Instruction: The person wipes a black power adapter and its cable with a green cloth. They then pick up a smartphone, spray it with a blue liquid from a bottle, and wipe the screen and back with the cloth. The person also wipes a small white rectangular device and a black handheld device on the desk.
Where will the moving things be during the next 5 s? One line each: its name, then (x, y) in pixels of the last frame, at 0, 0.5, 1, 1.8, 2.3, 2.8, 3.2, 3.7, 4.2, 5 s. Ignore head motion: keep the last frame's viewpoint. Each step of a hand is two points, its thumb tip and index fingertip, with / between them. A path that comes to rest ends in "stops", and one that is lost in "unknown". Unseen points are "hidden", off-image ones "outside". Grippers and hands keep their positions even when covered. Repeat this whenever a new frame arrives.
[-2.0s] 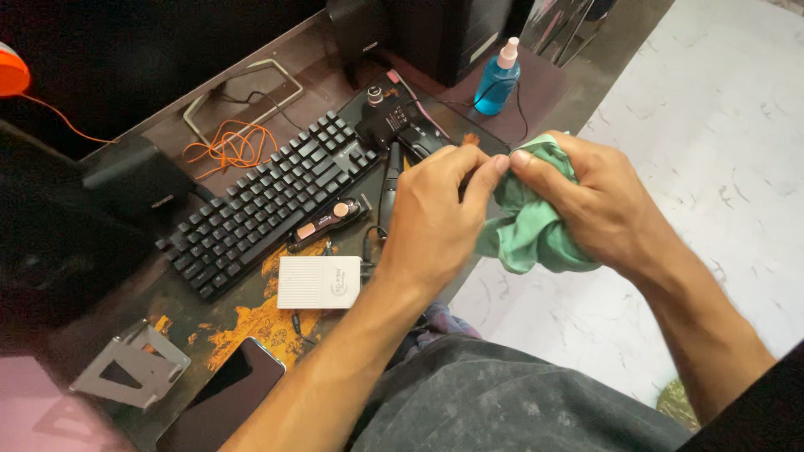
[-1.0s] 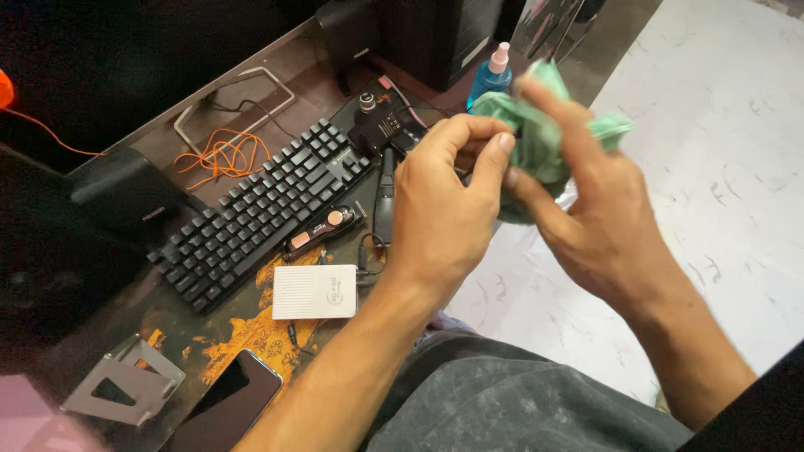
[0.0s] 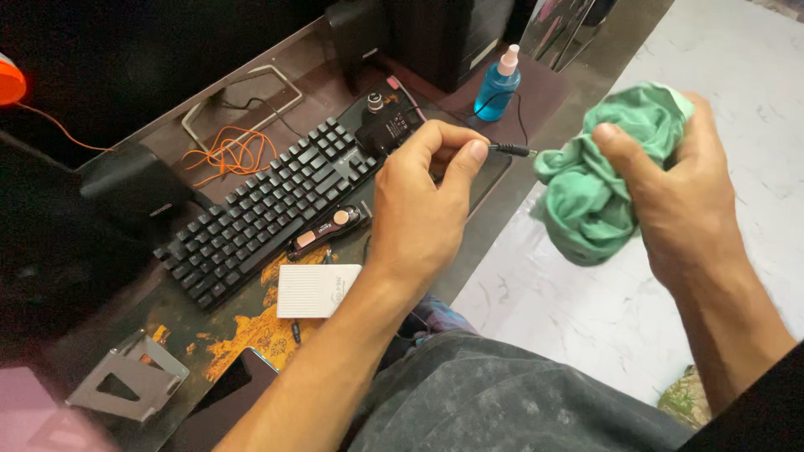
green cloth: (605, 173) (518, 219) (542, 229) (506, 195) (595, 179) (610, 156) (481, 142) (283, 96) stops
left hand: (481, 143)/(478, 149) (486, 160)/(483, 166) (503, 182)/(491, 178) (483, 144)/(479, 170) (514, 104)/(504, 136) (333, 141)/(344, 136) (270, 134)/(276, 129) (264, 102)/(282, 105) (285, 61)/(301, 70) (348, 65)/(365, 67)
right hand: (605, 133)/(623, 114) (502, 192)/(497, 167) (527, 173)/(526, 195) (527, 142)/(493, 125) (553, 60)/(525, 85) (626, 68)/(599, 80) (489, 117)/(479, 107) (332, 103)/(333, 93) (389, 121)/(420, 131) (377, 65)/(364, 63)

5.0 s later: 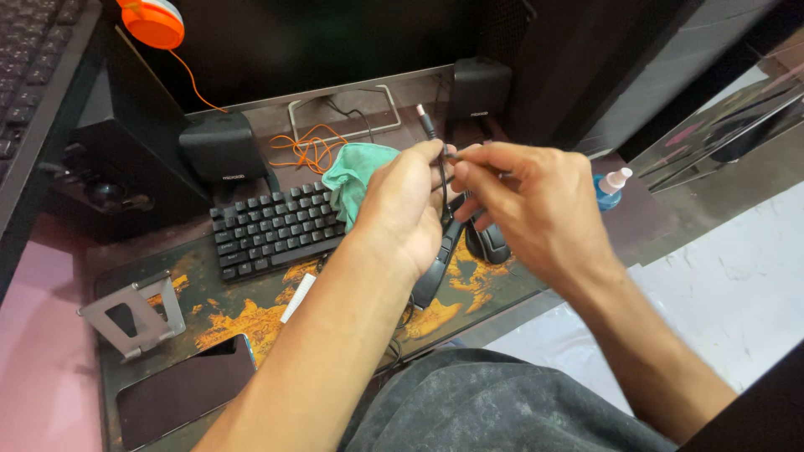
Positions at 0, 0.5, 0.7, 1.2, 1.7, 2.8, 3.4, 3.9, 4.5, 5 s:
black power adapter with cable: (456, 196) (456, 196) (456, 196) (456, 196) (456, 196) (456, 196) (459, 199) (461, 201) (451, 217) (443, 228)
left hand: (440, 143)/(455, 152) (411, 109)/(437, 108) (409, 102)/(435, 98) (460, 159)/(493, 175) (449, 149)/(472, 186) (410, 100)/(450, 105) (423, 151)/(446, 208) (396, 103)/(414, 102) (428, 228)/(446, 245) (409, 164)/(430, 194)
right hand: (463, 167)/(452, 157) (484, 212)/(451, 180) (501, 216)/(483, 241) (488, 179)/(514, 198) (480, 162)/(469, 176) (456, 225)/(456, 256) (446, 190)/(439, 194) (432, 227)/(408, 246) (428, 225)/(429, 217) (416, 191)/(413, 186)

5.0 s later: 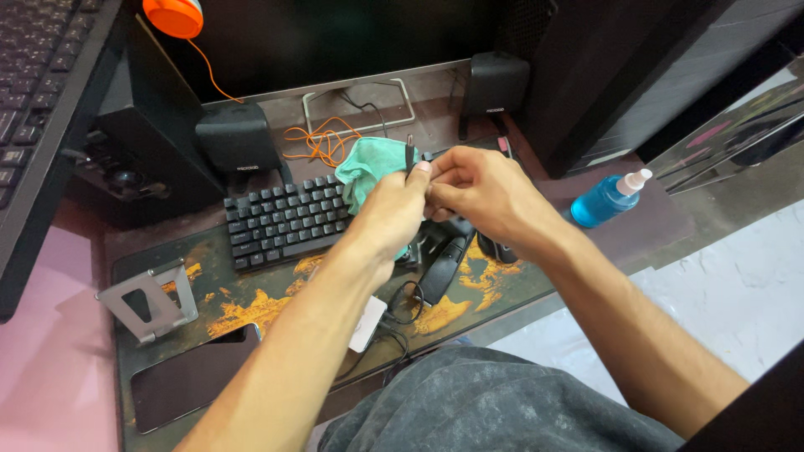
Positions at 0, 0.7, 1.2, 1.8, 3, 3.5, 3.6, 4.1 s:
black power adapter with cable: (455, 226) (446, 242) (488, 192) (475, 193) (482, 252) (445, 266) (443, 261) (435, 266)
left hand: (423, 160)/(443, 192) (425, 77)/(456, 104) (438, 159)/(440, 193) (436, 212)/(423, 226) (444, 164)/(442, 158) (391, 149)/(409, 183) (383, 149)/(402, 186) (346, 206)/(363, 234)
right hand: (430, 189)/(426, 183) (442, 224)/(433, 217) (466, 209)/(466, 178) (458, 218)/(433, 139) (451, 192)/(440, 207) (436, 224)/(412, 198) (455, 211)/(420, 204) (461, 278)/(445, 246)

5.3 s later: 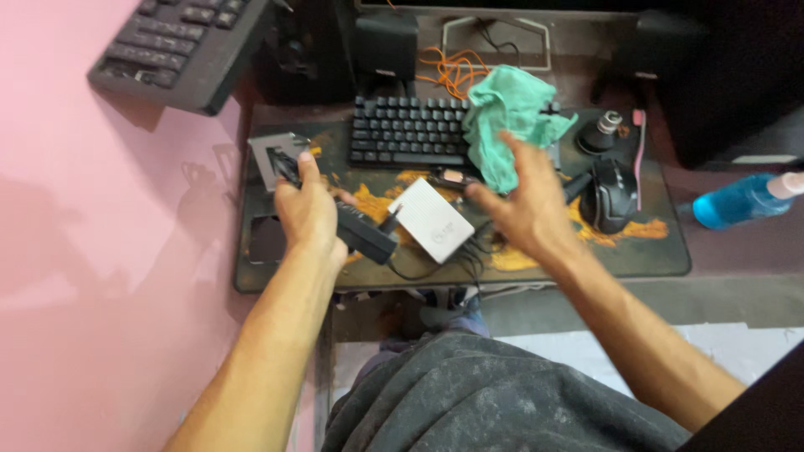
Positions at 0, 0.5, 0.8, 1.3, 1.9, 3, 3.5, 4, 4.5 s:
green cloth: (511, 123) (522, 129) (452, 86) (321, 124) (288, 148) (335, 159) (311, 162) (337, 173) (347, 135)
black power adapter with cable: (362, 234) (268, 208) (238, 184) (154, 154) (93, 159) (47, 155) (61, 150) (165, 195) (231, 212)
gray phone stand: (276, 159) (301, 148) (278, 134) (234, 161) (204, 164) (175, 158) (171, 147) (221, 154) (276, 146)
left hand: (305, 155)/(312, 167) (297, 134)/(230, 135) (280, 135)/(214, 120) (219, 164)/(150, 151) (174, 166)/(112, 159) (145, 163)/(90, 161) (153, 156)/(95, 148) (217, 161)/(168, 148) (278, 150)/(238, 131)
right hand: (472, 191)/(500, 133) (506, 124)/(520, 103) (425, 80)/(440, 61) (303, 118)/(290, 79) (286, 137)/(259, 124) (290, 144)/(259, 162) (260, 173)/(225, 170) (319, 161)/(284, 152) (323, 123)/(317, 93)

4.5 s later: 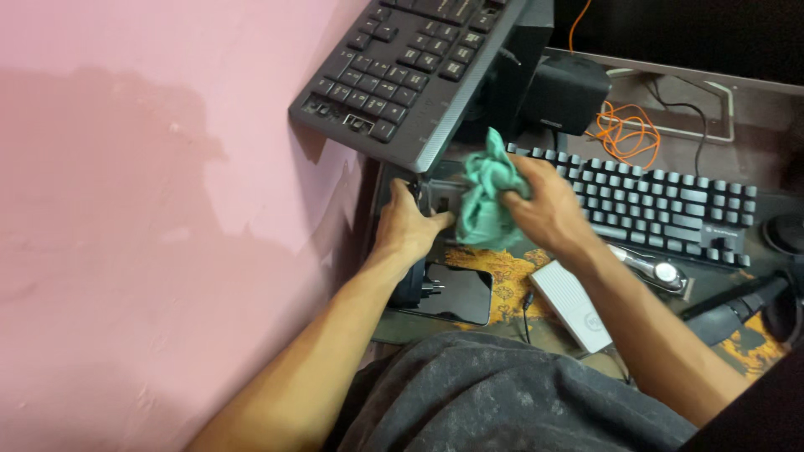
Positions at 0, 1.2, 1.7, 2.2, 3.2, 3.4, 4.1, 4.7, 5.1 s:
green cloth: (487, 195) (488, 207) (485, 206) (488, 208) (523, 219) (536, 251) (495, 292) (505, 298) (640, 258)
black power adapter with cable: (410, 284) (464, 147) (464, 157) (463, 166) (452, 159) stops
black smartphone: (450, 294) (450, 294) (450, 294) (450, 294) (450, 294) (450, 294) (438, 290) (457, 280) (554, 229)
gray phone stand: (440, 207) (454, 217) (454, 217) (454, 217) (461, 223) (437, 223) (459, 223) stops
left hand: (448, 216)/(407, 188) (448, 148)/(452, 144) (468, 155)/(469, 144) (431, 158)/(429, 143) (448, 219)/(444, 203) (420, 221)/(414, 204) (412, 293)/(391, 291) (444, 273)/(441, 275) (517, 204)/(563, 211)
right hand: (507, 197)/(503, 163) (508, 208)/(494, 169) (505, 211)/(492, 171) (507, 210)/(499, 172) (536, 225)/(543, 182) (550, 255)/(552, 212) (493, 340)/(489, 261) (510, 330)/(506, 268) (617, 280)/(626, 249)

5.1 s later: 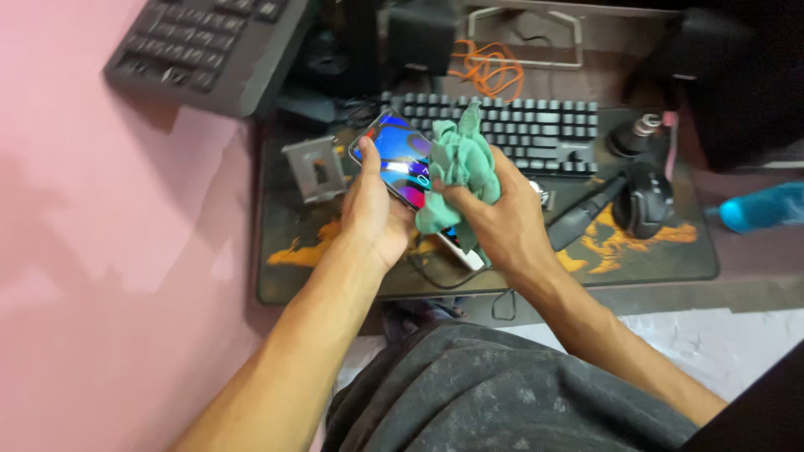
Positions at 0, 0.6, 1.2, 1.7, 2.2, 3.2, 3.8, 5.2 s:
green cloth: (460, 169) (681, 109) (569, 132) (537, 104) (540, 90) (517, 134) (511, 181) (649, 176)
black smartphone: (400, 159) (503, 143) (517, 134) (524, 125) (519, 126) (510, 135) (507, 124) (567, 160)
blue spray bottle: (764, 208) (764, 208) (764, 208) (764, 208) (764, 208) (764, 208) (764, 208) (783, 213)
left hand: (358, 140)/(408, 142) (450, 92)/(538, 120) (490, 64)/(552, 102) (500, 60)/(559, 99) (495, 65)/(556, 96) (487, 87)/(542, 110) (487, 54)/(546, 94) (541, 96)/(607, 148)
right hand: (442, 193)/(451, 164) (698, 98)/(677, 83) (545, 184)/(543, 139) (521, 155)/(527, 108) (530, 136)/(522, 90) (528, 172)/(508, 131) (519, 217)/(493, 175) (764, 212)/outside

